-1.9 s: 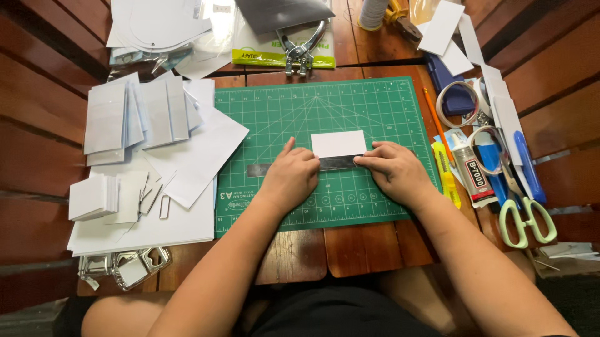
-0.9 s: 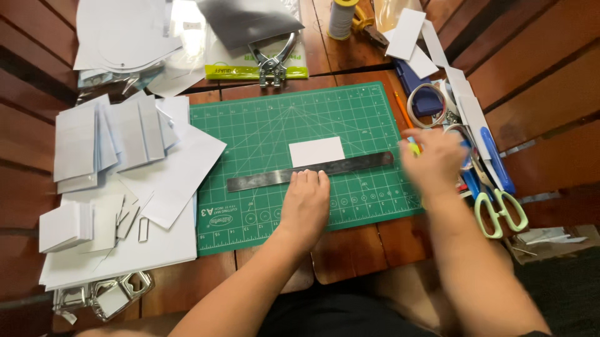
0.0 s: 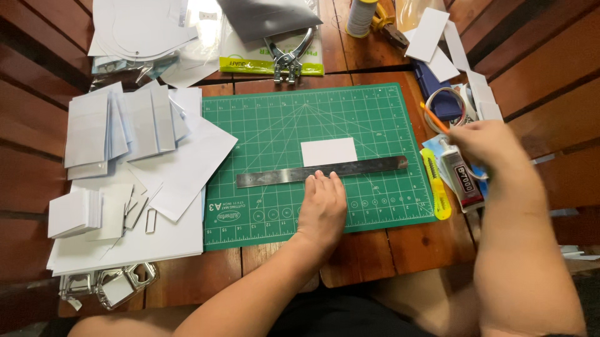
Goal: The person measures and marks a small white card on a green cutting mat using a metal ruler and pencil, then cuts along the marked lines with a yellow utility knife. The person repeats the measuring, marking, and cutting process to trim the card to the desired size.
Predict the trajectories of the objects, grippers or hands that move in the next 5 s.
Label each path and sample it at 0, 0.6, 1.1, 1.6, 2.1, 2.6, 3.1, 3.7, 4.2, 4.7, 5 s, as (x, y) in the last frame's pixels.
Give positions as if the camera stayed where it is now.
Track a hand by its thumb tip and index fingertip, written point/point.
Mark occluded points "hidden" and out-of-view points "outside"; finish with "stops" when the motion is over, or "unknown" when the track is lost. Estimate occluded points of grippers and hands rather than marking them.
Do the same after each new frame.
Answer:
orange pencil: (441, 124) (383, 157) (377, 155) (460, 144) (380, 148) (361, 145) (385, 151) (381, 138) stops
right hand: (449, 139)/(450, 147) (353, 130)/(348, 127) (333, 137)/(338, 148) (433, 102)/(416, 128) (334, 130)/(337, 146) (315, 145)/(329, 159) (332, 146)/(345, 154) (338, 141)/(349, 158) stops

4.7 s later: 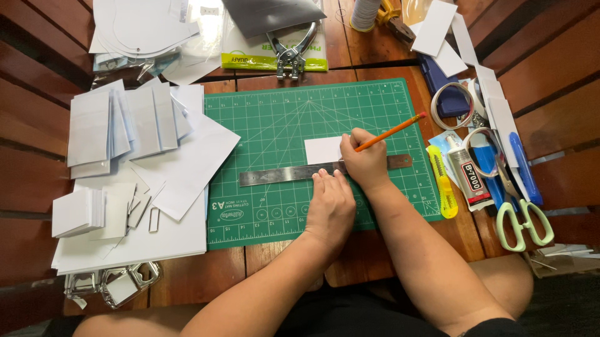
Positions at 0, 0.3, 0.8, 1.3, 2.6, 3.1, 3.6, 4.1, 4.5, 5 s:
metal ruler: (325, 170) (325, 171) (326, 170) (332, 171) (376, 98) (339, 145) (331, 178) (332, 178) (332, 174) (329, 171)
small white card: (327, 151) (327, 151) (327, 151) (327, 151) (334, 163) (338, 175) (341, 165) (335, 164) (338, 155) (335, 154)
orange pencil: (384, 137) (384, 136) (412, 146) (397, 200) (440, 200) (407, 210) (397, 222) (403, 215) (404, 206) (402, 205)
left hand: (339, 192)/(337, 173) (339, 193)/(337, 173) (339, 193)/(336, 173) (316, 180)/(323, 156) (307, 163)/(341, 153) (328, 191)/(313, 164) (332, 189)/(324, 163) (320, 191)/(319, 179) (327, 182)/(322, 168) (324, 183)/(321, 167)
right hand: (344, 138)/(356, 155) (345, 137)/(357, 155) (361, 122)/(361, 143) (372, 177)/(380, 173) (409, 163)/(420, 159) (382, 178)/(386, 174) (371, 192)/(374, 188) (374, 186)/(373, 182) (376, 178)/(374, 175) (375, 177)/(370, 174)

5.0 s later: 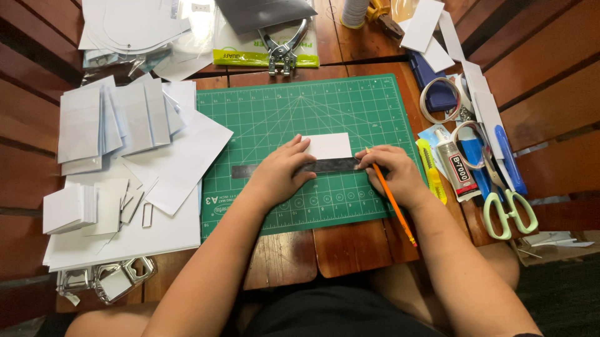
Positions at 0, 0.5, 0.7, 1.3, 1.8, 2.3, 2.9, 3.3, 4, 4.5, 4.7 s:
left hand: (315, 178)/(313, 162) (315, 174)/(311, 162) (311, 173)/(312, 164) (311, 173)/(312, 166) (311, 171)/(312, 165) (307, 171)/(307, 170) stops
right hand: (365, 171)/(361, 168) (354, 169)/(359, 162) stops

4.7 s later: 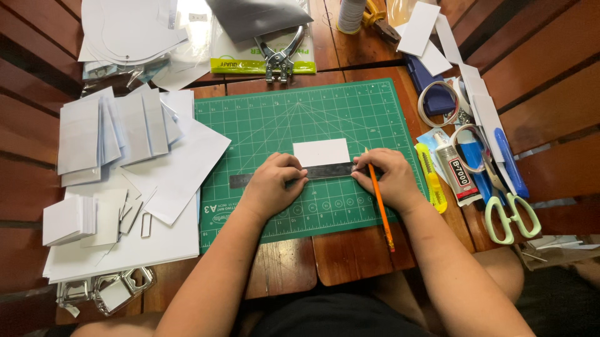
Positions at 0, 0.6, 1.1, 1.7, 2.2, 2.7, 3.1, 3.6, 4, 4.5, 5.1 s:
orange pencil: (380, 199) (380, 199) (379, 199) (378, 199) (376, 201) (382, 198) (397, 162) (371, 144) (364, 142) stops
left hand: (305, 177)/(302, 180) (306, 177)/(301, 181) (305, 177)/(300, 182) (304, 177)/(300, 182) (312, 194)/(320, 178) (320, 189)/(327, 176) stops
right hand: (353, 175)/(358, 169) (353, 175)/(359, 169) (352, 174)/(357, 168) (353, 175)/(357, 168) (351, 176)/(355, 169) (354, 174)/(358, 166) (349, 133)/(339, 138) (326, 140)/(337, 158) (329, 145)/(340, 160) stops

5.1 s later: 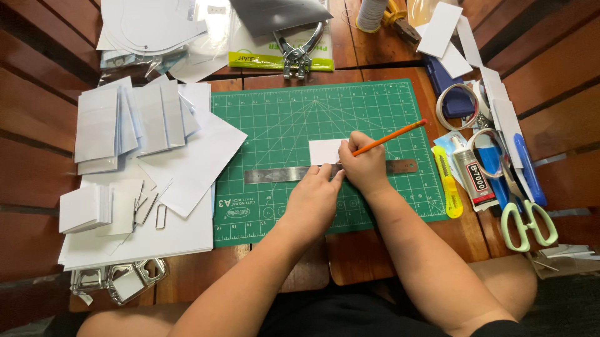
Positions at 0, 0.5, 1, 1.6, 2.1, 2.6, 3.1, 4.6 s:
metal ruler: (330, 171) (330, 171) (333, 170) (333, 170) (393, 98) (356, 155) (340, 168) (343, 170)
small white card: (327, 153) (327, 153) (327, 153) (327, 153) (339, 158) (341, 142) (347, 140) (349, 139)
orange pencil: (382, 140) (383, 141) (426, 111) (432, 126) stops
left hand: (333, 188)/(343, 173) (332, 187)/(343, 174) (322, 194)/(342, 174) (319, 200)/(335, 164) (327, 191)/(323, 160) (333, 157)/(326, 146) (329, 155)/(334, 138) (333, 155)/(335, 136)
right hand: (344, 143)/(355, 157) (343, 142)/(355, 157) (409, 136)/(418, 133) (385, 176)/(388, 168) (424, 173)/(422, 152) (372, 217)/(371, 193) (352, 221)/(355, 191) (354, 223)/(355, 192)

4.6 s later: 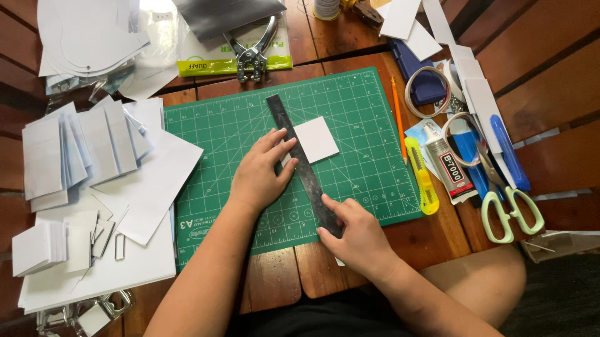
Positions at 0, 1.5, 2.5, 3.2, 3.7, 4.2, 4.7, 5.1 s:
yellow utility knife: (422, 175) (422, 175) (390, 184) (375, 174) (294, 151) (279, 155) (277, 155) (284, 153)
left hand: (295, 161)/(295, 141) (298, 161)/(293, 151) (296, 164)/(287, 151) (295, 164)/(290, 151) (299, 162)/(295, 148) (299, 162)/(296, 149) (297, 160)/(293, 153) (294, 141)/(289, 149)
right hand: (323, 231)/(322, 198) (346, 203)/(352, 183) (404, 184)/(399, 158) (392, 169)/(385, 155) (318, 160)/(311, 132) (310, 158)/(303, 133) (294, 159)/(299, 135) (295, 160)/(300, 135)

